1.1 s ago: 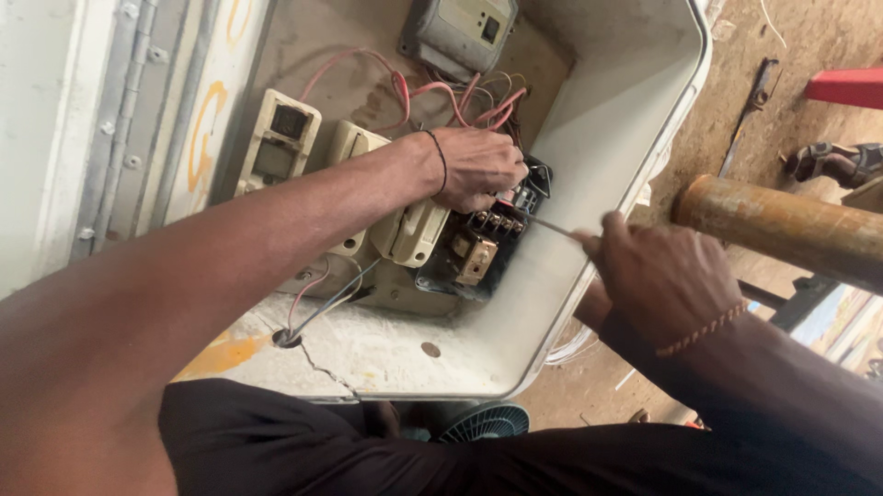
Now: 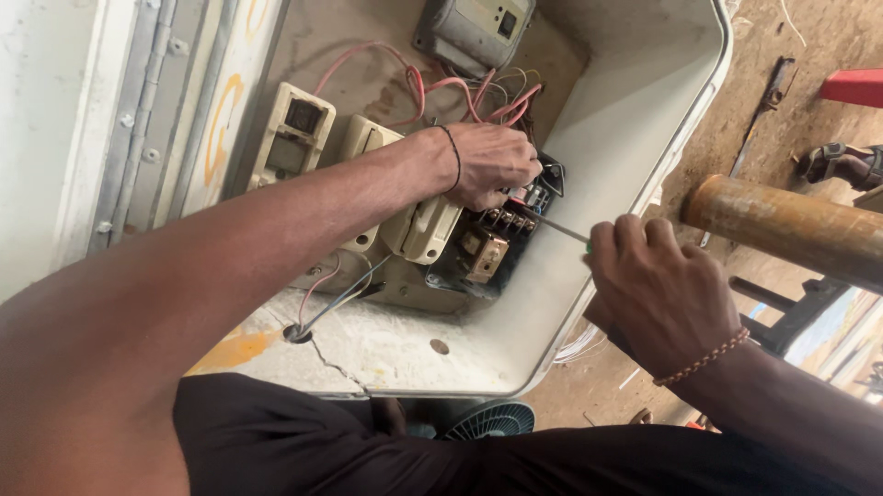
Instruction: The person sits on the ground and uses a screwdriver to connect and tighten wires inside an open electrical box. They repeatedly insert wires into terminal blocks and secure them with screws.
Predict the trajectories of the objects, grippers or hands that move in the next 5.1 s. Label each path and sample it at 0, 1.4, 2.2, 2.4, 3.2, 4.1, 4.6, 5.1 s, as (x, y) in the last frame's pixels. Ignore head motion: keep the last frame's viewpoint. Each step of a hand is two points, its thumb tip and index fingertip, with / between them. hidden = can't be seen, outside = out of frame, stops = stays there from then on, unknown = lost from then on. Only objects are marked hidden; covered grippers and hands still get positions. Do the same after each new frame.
left hand: (500, 196)/(509, 177) (504, 198)/(511, 176) (501, 197)/(512, 173) (498, 196)/(511, 172) (479, 183)/(495, 176) stops
right hand: (595, 265)/(623, 250) (596, 266)/(608, 239) (603, 280)/(575, 227) (603, 280)/(572, 217) (607, 292)/(576, 229) (594, 301)/(580, 235) (590, 299)/(575, 231) (591, 283)/(572, 224)

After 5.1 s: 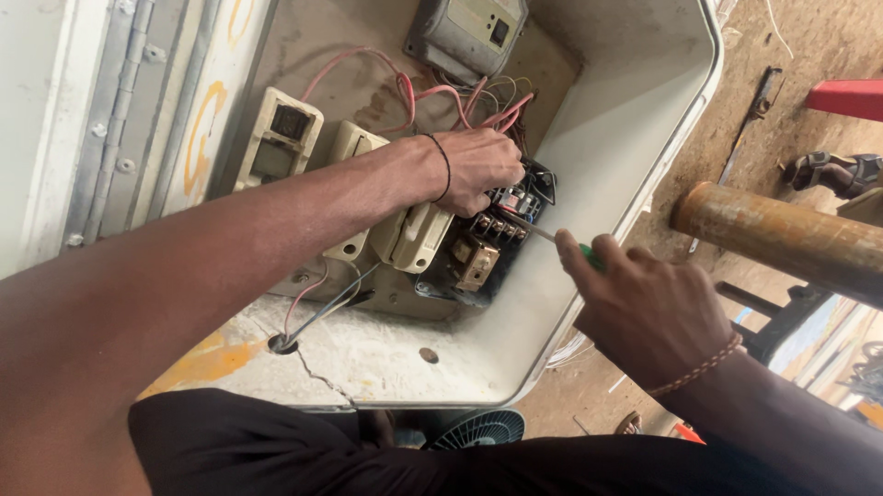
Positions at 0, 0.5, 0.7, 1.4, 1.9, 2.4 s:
green-handled screwdriver: (578, 248) (558, 237) (576, 238) stops
right hand: (581, 292)/(562, 233) (565, 263)/(595, 249) (578, 241)/(596, 247) (558, 262)/(603, 256) (585, 273)/(622, 261) (573, 277)/(596, 237)

